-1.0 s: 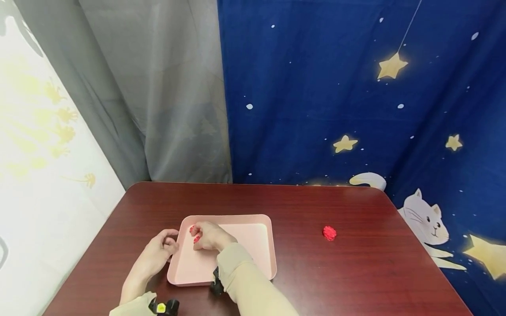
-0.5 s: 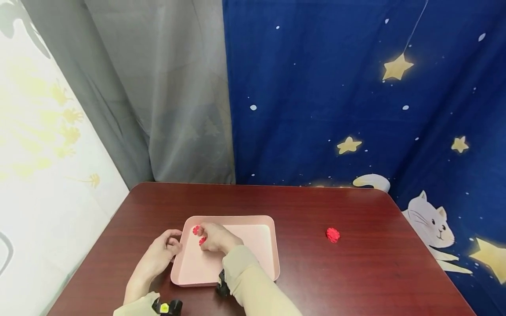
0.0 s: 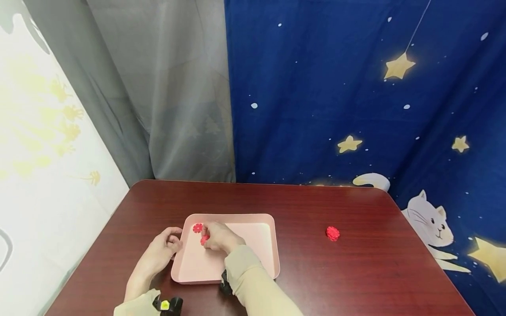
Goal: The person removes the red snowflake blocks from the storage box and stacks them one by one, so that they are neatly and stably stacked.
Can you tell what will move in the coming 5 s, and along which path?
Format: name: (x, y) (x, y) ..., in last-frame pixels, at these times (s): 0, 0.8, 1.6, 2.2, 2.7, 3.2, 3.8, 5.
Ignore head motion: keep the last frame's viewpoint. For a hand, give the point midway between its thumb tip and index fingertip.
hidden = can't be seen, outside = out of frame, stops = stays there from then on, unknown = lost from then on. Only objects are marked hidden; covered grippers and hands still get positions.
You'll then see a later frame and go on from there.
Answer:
red snowflake block: (204, 240) (208, 234) (203, 238) (202, 238) (209, 232) (251, 216) (312, 223) (333, 230)
right hand: (200, 243) (207, 229) (200, 240) (202, 239) (207, 230) (249, 215) (313, 224) (334, 232)

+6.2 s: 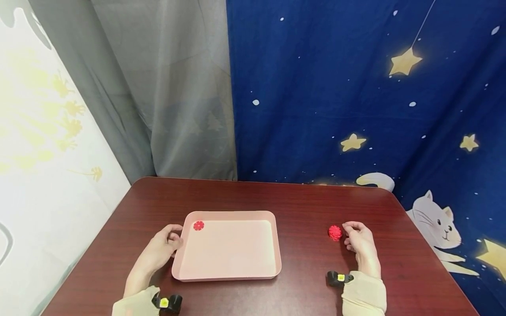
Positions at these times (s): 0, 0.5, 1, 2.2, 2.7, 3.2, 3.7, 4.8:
right hand: (341, 226) (334, 214) (302, 209) (211, 203) (195, 212) (193, 223) (192, 229) (195, 234)

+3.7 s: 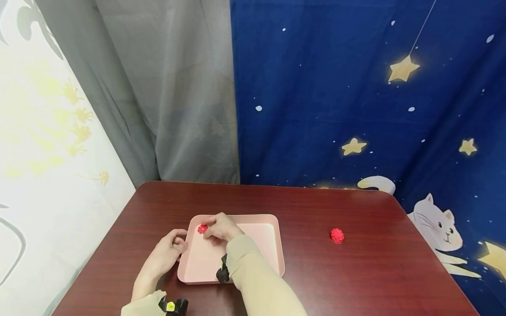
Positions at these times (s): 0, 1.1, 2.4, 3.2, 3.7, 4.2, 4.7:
red snowflake block: (202, 229) (203, 234) (204, 235) (215, 210) (263, 198) (319, 206) (344, 219)
right hand: (197, 232) (200, 237) (198, 238) (209, 213) (259, 199) (316, 208) (341, 220)

